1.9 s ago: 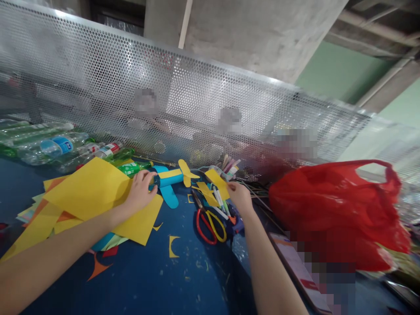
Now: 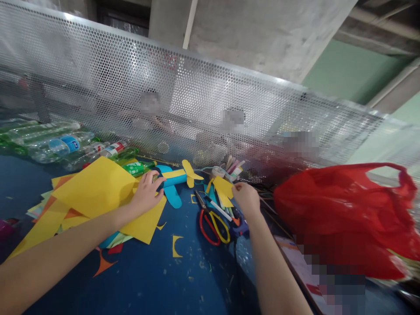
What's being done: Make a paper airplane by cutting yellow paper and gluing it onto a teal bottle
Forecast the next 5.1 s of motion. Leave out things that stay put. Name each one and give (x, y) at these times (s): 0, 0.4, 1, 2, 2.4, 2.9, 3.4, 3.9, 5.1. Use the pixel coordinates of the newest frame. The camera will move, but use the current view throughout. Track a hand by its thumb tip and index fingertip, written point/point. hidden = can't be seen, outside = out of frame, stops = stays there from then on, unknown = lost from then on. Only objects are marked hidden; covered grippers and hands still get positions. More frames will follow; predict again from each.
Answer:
teal bottle airplane with yellow tail: (174, 178) (174, 178) (174, 178) (174, 178) (174, 178) (174, 178) (172, 178) (172, 173) (177, 204)
wide yellow paper strip: (223, 187) (214, 194) (184, 243) (181, 254) (183, 195) (172, 198) (194, 197) (190, 216) (203, 220)
white marker pen: (222, 211) (222, 211) (222, 211) (215, 177) (199, 187) (190, 187) (203, 187) (210, 193) hidden
left hand: (160, 189)/(165, 181) (164, 190)/(171, 184) (177, 250)/(188, 254) (174, 269)/(190, 265) (172, 182)/(174, 185) (167, 178)/(168, 179) (157, 187)/(155, 173) (156, 177)/(154, 172) (181, 165)/(184, 157)
right hand: (236, 188)/(232, 188) (219, 189)/(217, 189) (217, 199)/(216, 200) (204, 184)/(206, 184) (189, 197)/(190, 195) (185, 188)/(181, 188) (194, 192)/(198, 195) (204, 197)/(206, 199) (198, 202)/(192, 196)

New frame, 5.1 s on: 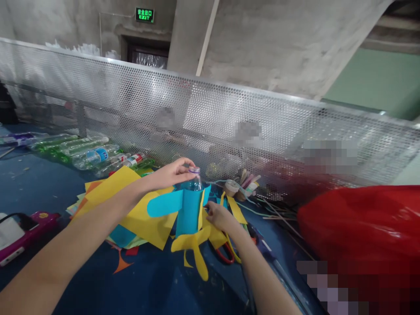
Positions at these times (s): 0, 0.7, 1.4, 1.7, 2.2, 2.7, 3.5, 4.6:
teal bottle airplane with yellow tail: (190, 212) (196, 231) (195, 231) (194, 233) (195, 238) stops
wide yellow paper strip: (215, 234) (205, 184) (207, 192) (204, 191) (208, 194) stops
left hand: (194, 176)/(197, 169) (211, 207)/(216, 167) (201, 203)/(208, 186) (192, 204)/(204, 175) (198, 199)/(208, 196) (195, 200)/(203, 197) (197, 203)/(206, 197) (208, 197)/(199, 194)
right hand: (210, 214)/(205, 208) (224, 195)/(212, 189) (216, 201)/(207, 192) (213, 202)/(204, 192) (218, 205)/(216, 199) (219, 206)/(216, 205) (222, 205)/(213, 200) (214, 198)/(215, 200)

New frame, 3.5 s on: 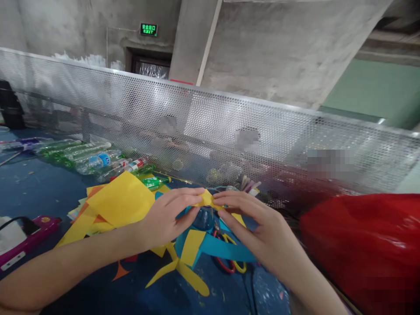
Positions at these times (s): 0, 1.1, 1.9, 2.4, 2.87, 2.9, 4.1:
left hand: (197, 209)/(206, 203) (208, 203)/(199, 200) (208, 208)/(197, 205) (205, 202)/(201, 199) (207, 201)/(200, 200) (207, 201)/(201, 200) (203, 199)/(201, 200)
right hand: (222, 212)/(213, 207) (214, 204)/(215, 207) (214, 203)/(214, 196) (214, 204)/(209, 198) (214, 206)/(212, 199) (214, 206)/(212, 199) (219, 205)/(211, 203)

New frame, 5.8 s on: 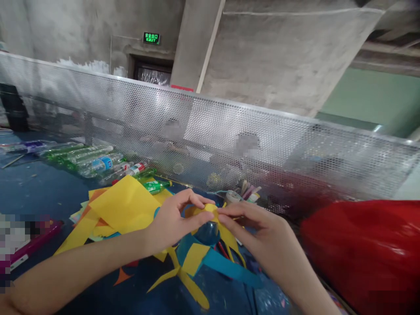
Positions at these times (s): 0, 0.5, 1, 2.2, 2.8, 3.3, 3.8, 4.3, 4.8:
left hand: (212, 214)/(201, 211) (210, 216)/(201, 213) (211, 215)/(201, 209) (212, 215)/(200, 207) (211, 211)/(204, 201) (210, 211)/(204, 203) (210, 210)/(204, 203) (208, 208)/(206, 204) (207, 201)/(211, 198)

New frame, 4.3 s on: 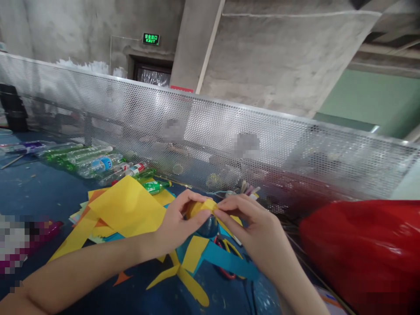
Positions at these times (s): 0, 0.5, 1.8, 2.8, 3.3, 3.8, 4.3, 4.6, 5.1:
teal bottle airplane with yellow tail: (197, 247) (197, 247) (197, 246) (196, 214) (186, 191) (182, 194) (179, 192) (181, 197) (182, 196)
wide yellow paper strip: (209, 207) (210, 207) (210, 207) (243, 193) (211, 235) (188, 272) (182, 279) (197, 258) (197, 258)
left hand: (208, 208)/(205, 204) (206, 202)/(211, 199) (206, 201)/(210, 201) (205, 201)/(202, 163) (182, 207)/(187, 206) (184, 213)/(176, 210) (175, 196)/(168, 204) (182, 206)/(172, 213) (188, 222)/(183, 222)
right hand: (219, 209)/(218, 215) (219, 209)/(218, 215) (220, 210)/(216, 212) (247, 190)/(244, 195) (211, 231)/(214, 231) (194, 271)/(201, 279) (186, 275)/(199, 283) (207, 233)/(220, 247) (230, 226)/(228, 226)

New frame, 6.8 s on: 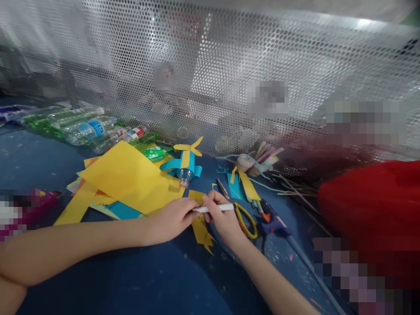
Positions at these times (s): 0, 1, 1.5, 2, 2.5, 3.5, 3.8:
white marker pen: (214, 208) (224, 207) (213, 210) (210, 209) (209, 210) (213, 210) (215, 209)
left hand: (198, 212)/(199, 217) (183, 226)/(197, 223) (180, 230)/(199, 226) stops
right hand: (202, 196)/(210, 208) (215, 195)/(219, 206) (207, 200)/(216, 212) (205, 200)/(214, 213) (201, 200)/(211, 213) (208, 205)/(217, 213) (212, 204)/(220, 212)

